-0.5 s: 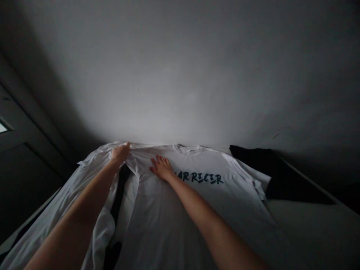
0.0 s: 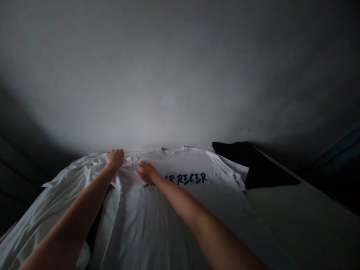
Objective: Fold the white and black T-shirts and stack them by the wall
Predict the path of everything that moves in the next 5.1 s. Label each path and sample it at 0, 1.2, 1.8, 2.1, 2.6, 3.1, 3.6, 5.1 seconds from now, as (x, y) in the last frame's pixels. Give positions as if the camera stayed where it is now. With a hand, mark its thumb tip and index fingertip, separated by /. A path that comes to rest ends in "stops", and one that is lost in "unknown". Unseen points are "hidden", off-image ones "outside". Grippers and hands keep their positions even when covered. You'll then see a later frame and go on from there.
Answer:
white T-shirt with dark lettering: hidden hidden (176, 200) (174, 200) (172, 200) (178, 206) (178, 213) (182, 220)

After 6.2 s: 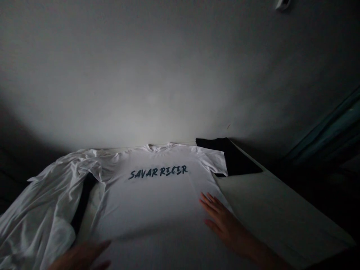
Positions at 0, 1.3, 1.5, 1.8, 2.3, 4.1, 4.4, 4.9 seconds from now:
white T-shirt with dark lettering: (159, 199) (162, 192) (161, 193) (162, 192) (159, 198) (162, 195) (155, 198) (159, 199)
left hand: (112, 239)/(122, 217) (152, 151)/(146, 146) (150, 151)/(144, 147) (143, 153)/(142, 147) (114, 163)/(113, 160) (219, 182)/(216, 173) (115, 169)/(113, 171) (89, 178)/(87, 178)
right hand: (203, 218)/(196, 200) (171, 148)/(175, 145) (174, 148)/(178, 144) (184, 150)/(186, 145) (200, 156)/(200, 150) (209, 156)/(206, 153) (159, 159)/(157, 158) (101, 173)/(105, 166)

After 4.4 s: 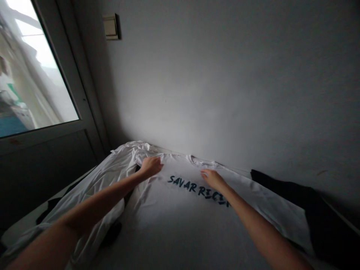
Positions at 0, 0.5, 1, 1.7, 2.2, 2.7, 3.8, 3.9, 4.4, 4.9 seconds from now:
white T-shirt with dark lettering: (188, 214) (192, 218) (192, 220) (191, 216) (192, 219) (195, 216) (193, 223) (194, 224) (196, 234) (199, 241)
left hand: (162, 165)/(159, 166) (141, 164)/(140, 163) (138, 168)/(136, 165) (151, 160)/(156, 157) (159, 159)/(163, 156) (175, 161)/(176, 155) (168, 166)/(171, 161) (169, 171)/(170, 165) (158, 237)/(162, 213) outside/(194, 254)
right hand: (202, 173)/(199, 171) (150, 164)/(153, 159) (149, 164)/(153, 158) (145, 171)/(146, 164) (149, 181)/(149, 172) (171, 170)/(170, 167) (128, 235)/(135, 206) outside/(112, 238) outside/(232, 251) outside/(210, 265)

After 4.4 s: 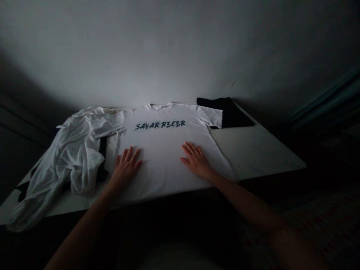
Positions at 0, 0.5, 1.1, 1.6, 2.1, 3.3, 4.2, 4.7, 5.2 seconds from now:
white T-shirt with dark lettering: (162, 149) (163, 149) (159, 149) (158, 148) (158, 143) (173, 142) (172, 140) (171, 142) (169, 142)
left hand: (138, 162)/(137, 150) (162, 169)/(162, 156) (116, 187)/(113, 176) (122, 139)/(115, 138) (119, 150)/(120, 152) (142, 166)/(147, 157) (139, 106)/(139, 107) (144, 111)/(144, 111) (140, 114)/(142, 111)
right hand: (182, 158)/(183, 146) (171, 169)/(172, 156) (194, 155)/(189, 149) (110, 118)/(106, 116) (100, 116)/(96, 117) (151, 104)/(150, 104) (159, 107)/(156, 108) (164, 113)/(161, 114) (150, 122)/(141, 120)

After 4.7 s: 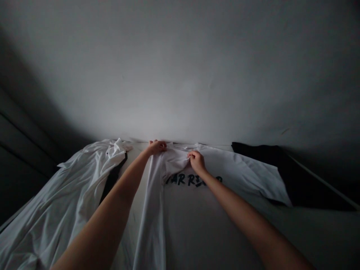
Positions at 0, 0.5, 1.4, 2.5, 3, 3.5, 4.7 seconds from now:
white T-shirt with dark lettering: (200, 204) (198, 207) (200, 210) (193, 204) (198, 213) (210, 232) outside
left hand: (166, 149)/(165, 148) (161, 154)/(163, 150) (167, 160)/(166, 150) (159, 156)/(158, 148) (160, 156)/(159, 149) (160, 199)/(165, 189) outside
right hand: (192, 157)/(188, 158) (174, 169)/(162, 164) (177, 176)/(179, 181) (168, 159)/(171, 150) (163, 178)/(165, 166) (155, 263)/(151, 237) outside

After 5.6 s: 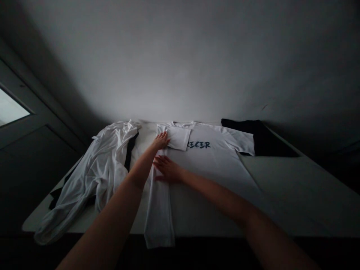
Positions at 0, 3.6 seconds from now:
white T-shirt with dark lettering: (197, 169) (189, 171)
left hand: (169, 140)/(169, 135) (187, 131)/(180, 126)
right hand: (154, 180)/(152, 163) (210, 146)/(204, 142)

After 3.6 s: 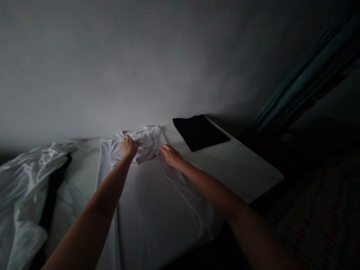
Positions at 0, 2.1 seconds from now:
white T-shirt with dark lettering: (147, 187) (143, 181)
right hand: (163, 153)/(157, 150) (152, 140)/(148, 138)

